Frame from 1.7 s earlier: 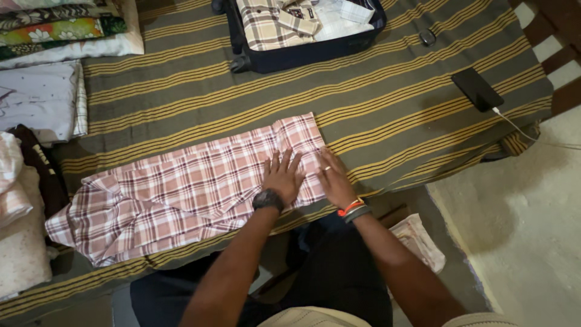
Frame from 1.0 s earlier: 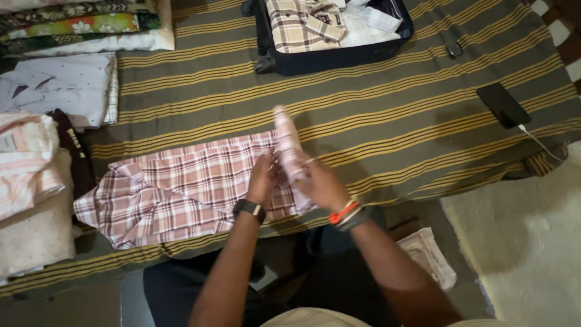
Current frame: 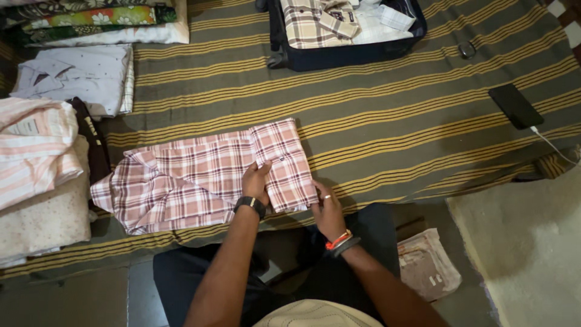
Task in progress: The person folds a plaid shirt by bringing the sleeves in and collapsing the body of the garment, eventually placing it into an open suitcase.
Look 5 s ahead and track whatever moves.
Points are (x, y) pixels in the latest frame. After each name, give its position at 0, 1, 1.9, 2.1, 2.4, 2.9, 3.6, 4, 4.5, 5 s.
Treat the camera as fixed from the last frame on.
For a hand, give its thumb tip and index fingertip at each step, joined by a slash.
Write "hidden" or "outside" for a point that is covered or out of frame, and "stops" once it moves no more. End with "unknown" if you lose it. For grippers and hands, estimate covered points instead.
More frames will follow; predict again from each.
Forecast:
left hand: (269, 161)/(269, 157) (250, 165)/(247, 161) (241, 169)/(239, 163) (241, 168)/(240, 161) (246, 182)/(229, 174) (251, 203)/(243, 194) (254, 210)/(235, 195) (253, 202)/(234, 192) (247, 201)/(240, 196) (242, 175)/(226, 162)
right hand: (313, 200)/(315, 181) (298, 210)/(303, 190) (266, 237)/(265, 207) (273, 226)/(271, 198) (273, 220)/(275, 194) (282, 215)/(281, 199) (283, 217)/(286, 200) (276, 219)/(282, 197) (281, 216)/(279, 209) (268, 181)/(275, 153)

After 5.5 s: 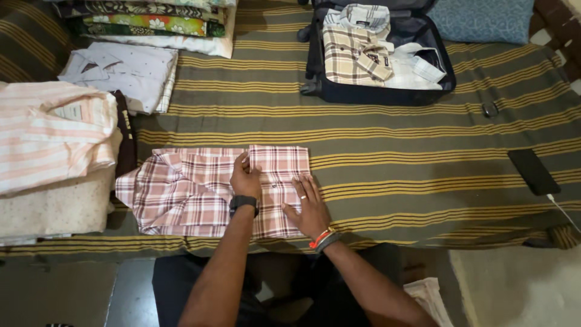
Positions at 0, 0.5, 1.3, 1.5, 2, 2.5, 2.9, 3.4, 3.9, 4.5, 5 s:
pink plaid shirt: (219, 192) (219, 193) (261, 189) (306, 191) (309, 191) (307, 194) (304, 191) (307, 191) (310, 192) (311, 194) (312, 189)
left hand: (258, 167)/(246, 153) (251, 169)/(255, 155) (289, 187)/(289, 170) (309, 205)/(312, 184) (337, 206)/(335, 188) (342, 177)/(331, 179) (340, 174)/(327, 174) (344, 190)/(324, 162) (342, 192)/(324, 163) (355, 200)/(343, 164) (356, 210)/(345, 172)
right hand: (283, 204)/(295, 179) (285, 168)/(293, 152) (336, 182)/(331, 179) (375, 181)/(372, 179) (390, 196)/(391, 189) (397, 197)/(392, 194) (392, 208)/(395, 197) (377, 223)/(378, 223) (372, 226)/(370, 225) (370, 227)/(370, 226) (352, 221)/(354, 213)

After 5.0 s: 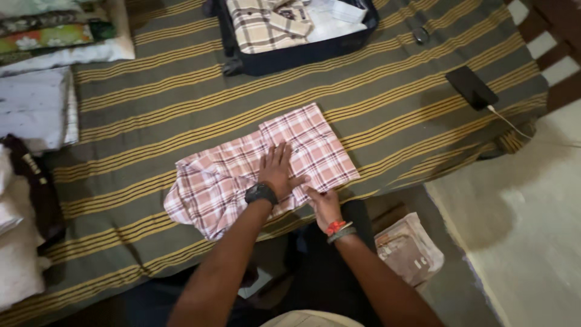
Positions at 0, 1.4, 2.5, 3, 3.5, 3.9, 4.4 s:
pink plaid shirt: (261, 170) (225, 188) (238, 172) stops
left hand: (308, 178)/(288, 144) (209, 199)/(172, 189) (203, 211)/(200, 207) (202, 206)/(202, 210) (203, 205)/(201, 213) (204, 207)/(201, 211) (198, 188)/(194, 194)
right hand: (308, 189)/(309, 181) (238, 179)/(235, 173) (285, 179)/(291, 174) (293, 180)/(295, 180) (295, 185)/(296, 191) (293, 180)/(296, 185) (282, 161)/(287, 165)

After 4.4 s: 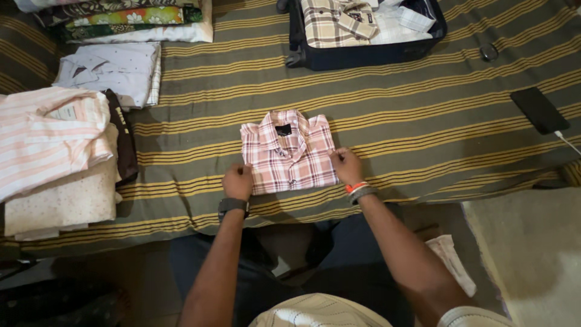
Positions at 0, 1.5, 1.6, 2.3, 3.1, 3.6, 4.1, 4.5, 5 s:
left hand: (249, 162)/(244, 167) (283, 146)/(278, 140) (281, 146)/(278, 141) (280, 158)/(266, 139) (246, 128)/(244, 131) (296, 158)/(290, 138) (287, 155)/(286, 144) stops
right hand: (329, 152)/(333, 157) (294, 150)/(293, 142) (291, 150)/(293, 143) (289, 153)/(290, 144) (289, 157)/(293, 152) (294, 157)/(293, 143) (304, 144)/(305, 135) (300, 146)/(300, 128) (303, 147)/(304, 130)

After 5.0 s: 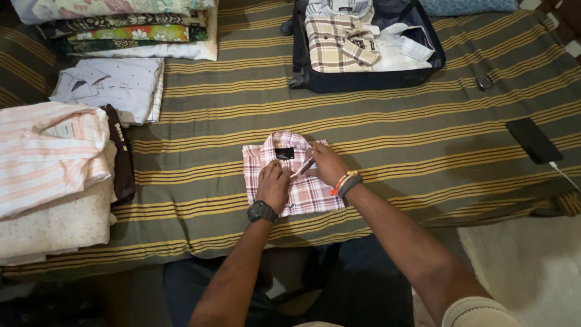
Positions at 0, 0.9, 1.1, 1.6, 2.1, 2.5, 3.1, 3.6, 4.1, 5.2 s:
left hand: (288, 180)/(289, 170) (287, 180)/(290, 174) (287, 181)/(291, 174) (289, 182)/(281, 161) (278, 152)/(266, 142) (264, 160)/(263, 151) (269, 164)/(268, 154) (265, 165)/(269, 157) (271, 162)/(270, 155) (262, 185)/(252, 167)
right hand: (306, 173)/(308, 156) (310, 171)/(310, 159) (311, 171)/(311, 159) (312, 173)/(311, 159) (313, 174)/(313, 160) (313, 173)/(311, 161) (296, 179)/(290, 167) (290, 181)/(292, 175) (298, 164)/(307, 145) (315, 183)/(316, 167)

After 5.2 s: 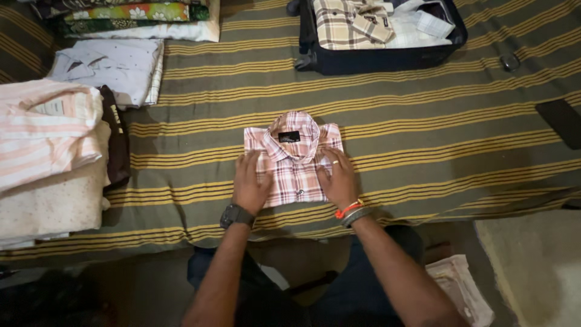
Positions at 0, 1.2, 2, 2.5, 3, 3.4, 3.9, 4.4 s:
left hand: (267, 171)/(256, 152) (243, 139)/(237, 145) (256, 204)/(247, 205) (254, 207)/(248, 206) (256, 202)/(251, 209) (255, 201)/(248, 197) (252, 199)/(252, 199) (251, 194)/(242, 193)
right hand: (322, 169)/(324, 151) (336, 127)/(339, 137) (349, 189)/(349, 189) (349, 191)/(351, 194) (345, 194)/(350, 201) (349, 192)/(347, 196) (349, 187)/(348, 193) (349, 173)/(353, 181)

